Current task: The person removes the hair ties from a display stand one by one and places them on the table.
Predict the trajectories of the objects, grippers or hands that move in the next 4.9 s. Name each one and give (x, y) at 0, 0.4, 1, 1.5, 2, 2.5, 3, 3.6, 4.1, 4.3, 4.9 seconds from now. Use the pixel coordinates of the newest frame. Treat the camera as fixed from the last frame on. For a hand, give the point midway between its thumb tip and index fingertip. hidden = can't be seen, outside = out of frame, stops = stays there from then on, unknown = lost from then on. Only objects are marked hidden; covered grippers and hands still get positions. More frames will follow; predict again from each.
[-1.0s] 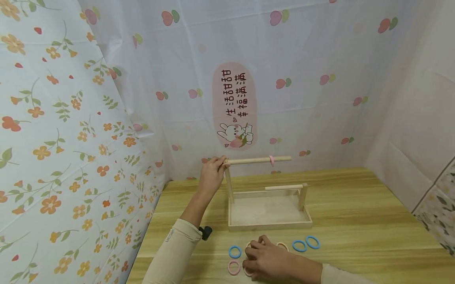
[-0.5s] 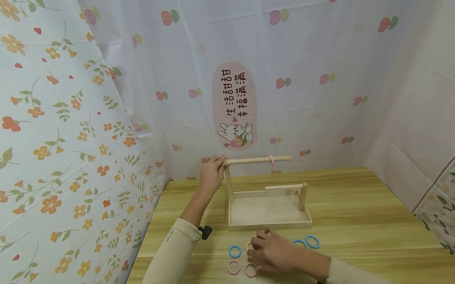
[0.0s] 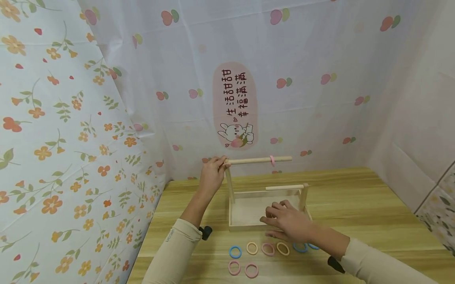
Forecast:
pink hair tie: (272, 161) (272, 161) (272, 161) (272, 161) (272, 161) (272, 161) (273, 162) (277, 160) (285, 159) (288, 159) (299, 160)
right hand: (265, 230) (272, 208) (281, 186) (282, 170) (277, 164) (275, 164) (275, 162) (279, 159) (286, 159) (290, 159) (300, 160)

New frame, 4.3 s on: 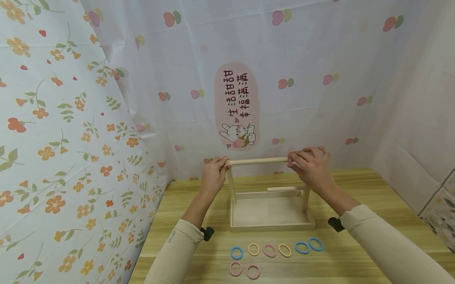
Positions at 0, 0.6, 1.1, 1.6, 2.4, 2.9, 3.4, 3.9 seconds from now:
pink hair tie: (290, 159) (301, 161) (295, 178) (283, 201) (272, 235) (270, 253) (267, 268) (270, 268)
right hand: (291, 160) (302, 161) (298, 179) (284, 203) (271, 239) (270, 257) (267, 271) (271, 270)

